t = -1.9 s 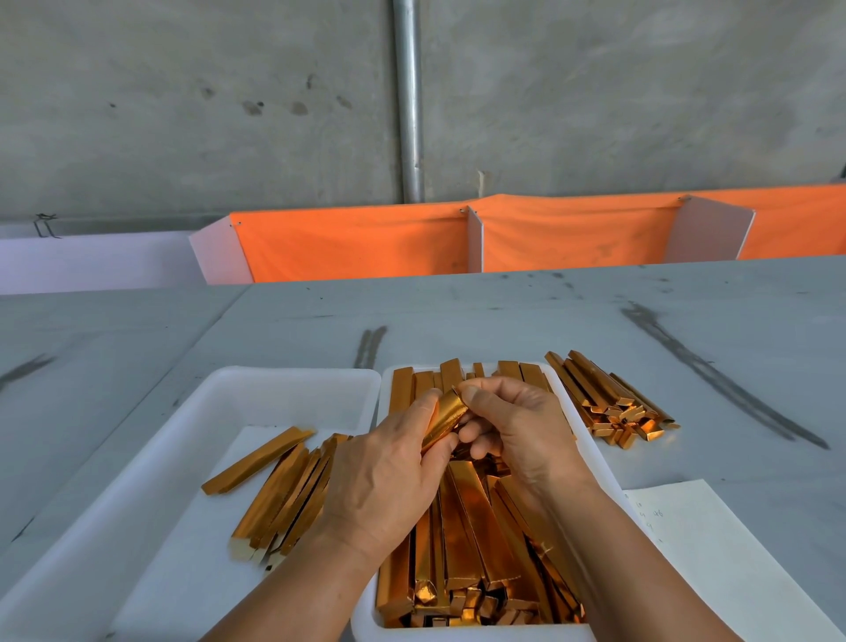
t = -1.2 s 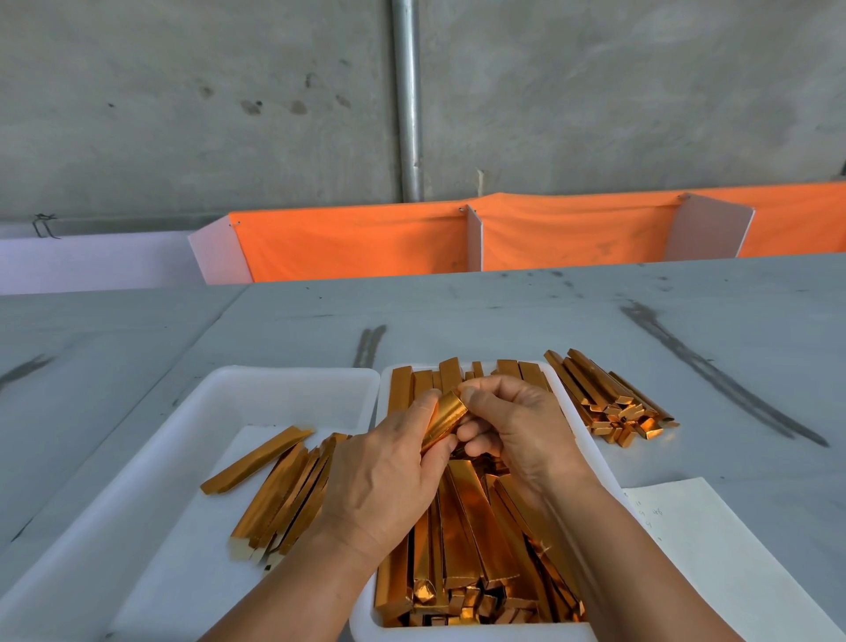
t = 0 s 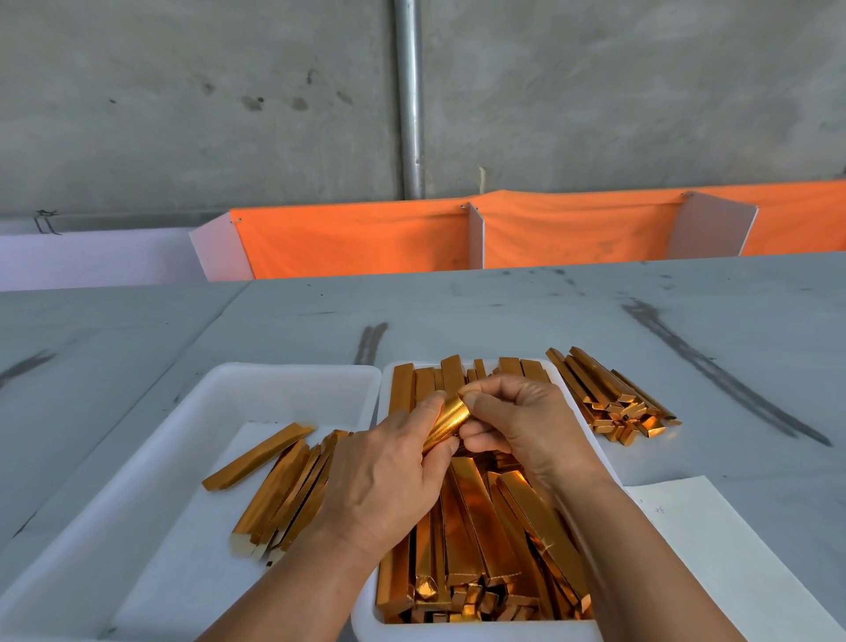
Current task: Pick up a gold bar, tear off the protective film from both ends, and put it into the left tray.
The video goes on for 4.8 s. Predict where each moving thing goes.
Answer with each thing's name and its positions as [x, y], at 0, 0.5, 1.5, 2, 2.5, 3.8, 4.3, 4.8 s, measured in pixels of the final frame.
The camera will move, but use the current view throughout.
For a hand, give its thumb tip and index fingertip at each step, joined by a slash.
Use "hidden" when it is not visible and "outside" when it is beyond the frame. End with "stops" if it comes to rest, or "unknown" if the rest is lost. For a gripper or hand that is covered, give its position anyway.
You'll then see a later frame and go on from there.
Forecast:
left hand: [461, 432]/[448, 378] [456, 425]/[441, 377] [467, 434]/[455, 388] [464, 443]/[451, 408] [466, 440]/[445, 406] [464, 433]/[443, 398] stops
right hand: [464, 398]/[457, 396] [463, 393]/[450, 391] [467, 390]/[456, 395] [452, 394]/[451, 402] [448, 413]/[453, 378] [460, 390]/[455, 394] [464, 394]/[459, 395] [471, 399]/[452, 387]

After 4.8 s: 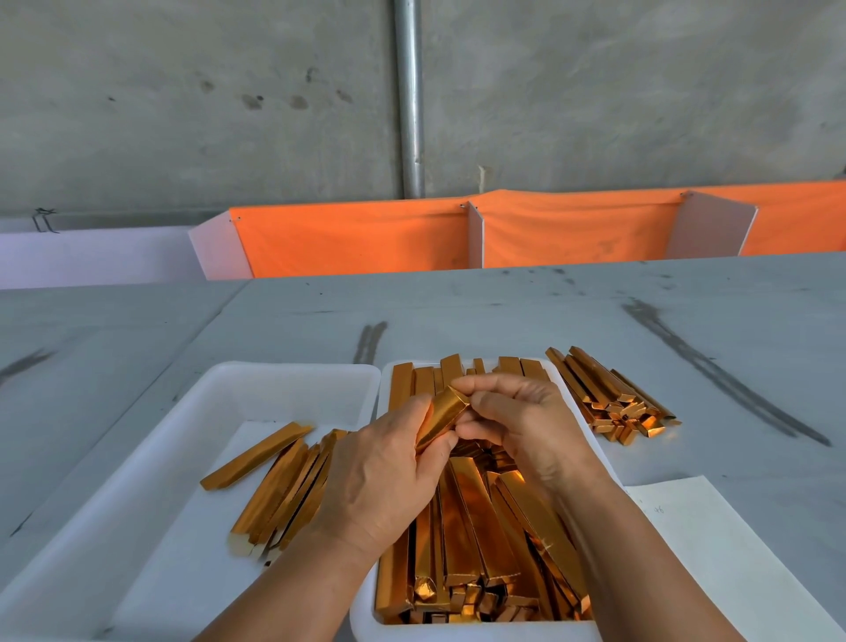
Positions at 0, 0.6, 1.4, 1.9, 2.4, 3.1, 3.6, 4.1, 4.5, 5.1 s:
slim gold box: [439, 417] [429, 414] [432, 415] [431, 413] [431, 415] [419, 387] [412, 395] [421, 398] [439, 419] [438, 418]
left hand: [461, 430]/[442, 399] [454, 424]/[428, 393] [453, 428]/[430, 396] [451, 427]/[427, 390] [452, 424]/[434, 395] [440, 411]/[428, 361] [440, 405]/[413, 389] [445, 420]/[412, 414] [462, 431]/[426, 426] [466, 435]/[430, 416]
right hand: [471, 399]/[452, 387] [458, 395]/[448, 383] [464, 392]/[452, 391] [462, 389]/[451, 384] [450, 394]/[446, 389] [468, 385]/[461, 396] [460, 383]/[458, 394] [461, 386]/[453, 379] [463, 407]/[449, 421] [462, 389]/[454, 387]

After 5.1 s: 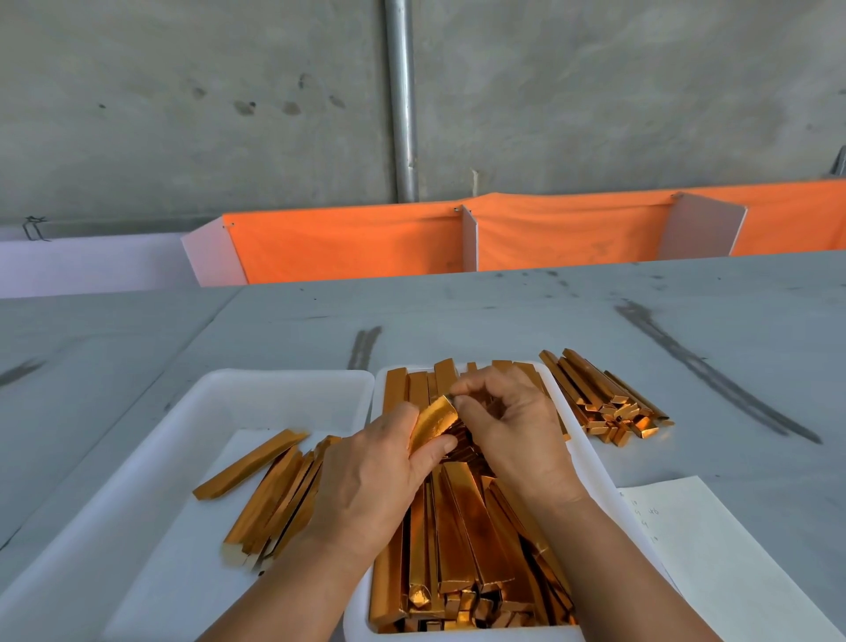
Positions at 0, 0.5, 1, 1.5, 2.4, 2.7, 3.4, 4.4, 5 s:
slim gold box: [431, 424] [426, 421] [428, 415] [430, 420] [435, 426] [433, 424] [419, 419] [453, 492] [444, 526]
slim gold box: [249, 465] [249, 465] [249, 465] [249, 465] [249, 465] [249, 465] [249, 465] [249, 465] [273, 447]
left hand: [459, 440]/[424, 422] [458, 434]/[435, 405] [454, 428]/[427, 413] [456, 432]/[430, 413] [461, 442]/[438, 416] [458, 439]/[437, 410] [446, 428]/[421, 404] [368, 366]/[355, 350] [257, 459]/[240, 426]
right hand: [455, 394]/[446, 392] [444, 401]/[442, 388] [466, 376]/[446, 366] [452, 384]/[443, 392] [453, 400]/[452, 402] [453, 395]/[444, 395] [440, 403]/[427, 385] [454, 422]/[432, 425] [427, 442]/[417, 454]

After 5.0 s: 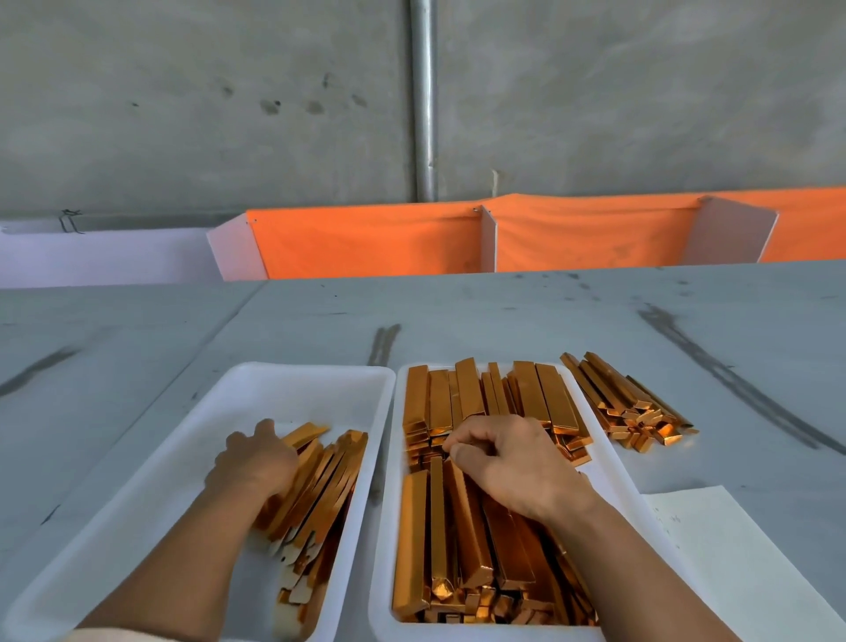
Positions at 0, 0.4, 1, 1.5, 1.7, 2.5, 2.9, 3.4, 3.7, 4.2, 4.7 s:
slim gold box: [296, 438] [298, 443] [444, 381] [460, 415] [448, 424] [470, 388] [472, 394] [439, 428] [453, 413] [459, 402] [443, 393]
left hand: [281, 449]/[264, 417] [273, 454]/[276, 466] [423, 382]/[432, 374] [445, 392]/[472, 410] [443, 393]/[486, 423] [469, 415]/[471, 391] [467, 421]/[468, 406] [447, 397]/[470, 434] [470, 401]/[448, 366] [481, 429]/[444, 414] [463, 412]/[430, 364]
right hand: [449, 439]/[440, 451] [449, 440]/[436, 449] [496, 367]/[473, 406] [503, 369]/[490, 403] [495, 365]/[478, 395] [472, 392]/[463, 382] [479, 387]/[468, 384] [491, 367]/[476, 398] [500, 367]/[481, 401] [490, 365]/[473, 411] [491, 378]/[484, 375]

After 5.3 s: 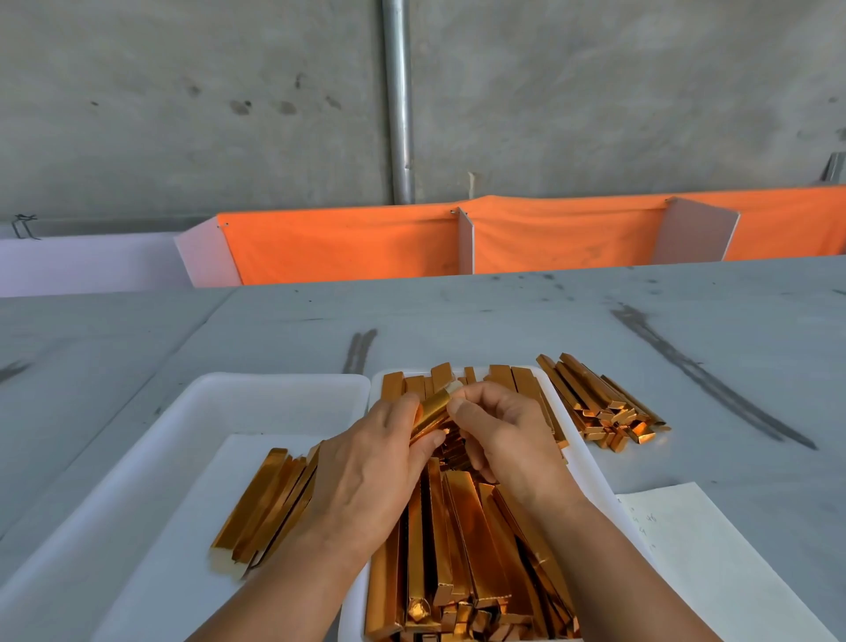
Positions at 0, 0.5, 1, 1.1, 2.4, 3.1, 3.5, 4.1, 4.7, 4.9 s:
left hand: [443, 429]/[421, 391] [450, 433]/[433, 392] [451, 435]/[432, 390] [451, 435]/[429, 391] [456, 441]/[435, 404] [456, 446]/[435, 395] [457, 445]/[436, 397] [461, 446]/[438, 403] [455, 444]/[435, 394] [455, 440]/[433, 399]
right hand: [450, 398]/[442, 412] [466, 392]/[459, 386] [460, 391]/[447, 390] [457, 394]/[444, 392] [459, 386]/[443, 386] [457, 396]/[454, 396] [462, 394]/[458, 395] [460, 400]/[457, 400] [463, 397]/[450, 391] [462, 396]/[450, 388]

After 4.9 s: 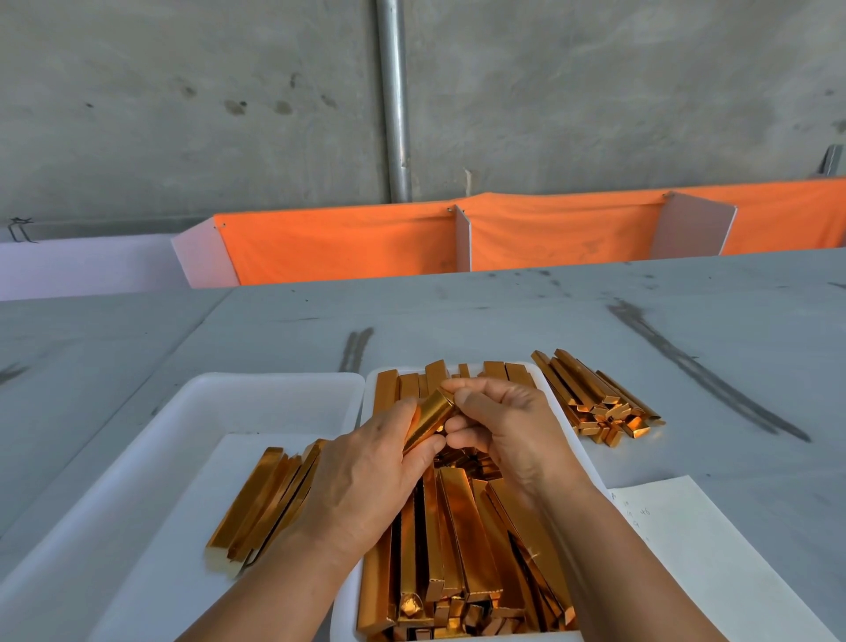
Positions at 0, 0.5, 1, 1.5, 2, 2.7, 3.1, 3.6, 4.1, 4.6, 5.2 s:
slim gold box: [427, 418] [419, 412] [422, 421] [422, 387] [369, 368] [415, 405] [428, 417] [425, 420] [421, 421] [416, 415] [430, 418]
left hand: [446, 436]/[426, 396] [441, 428]/[420, 391] [446, 437]/[426, 392] [423, 426]/[407, 353] [397, 377]/[392, 387] [437, 428]/[405, 414] [450, 438]/[419, 422] [448, 438]/[418, 418] [448, 435]/[419, 425] [443, 434]/[414, 426] [453, 445]/[421, 431]
right hand: [454, 393]/[441, 384] [446, 398]/[427, 376] [440, 396]/[435, 390] [481, 375]/[473, 379] [446, 389]/[442, 413] [447, 396]/[434, 389] [453, 399]/[434, 409] [450, 392]/[439, 389] [440, 401]/[427, 404] [436, 398]/[425, 392] [445, 385]/[436, 399]

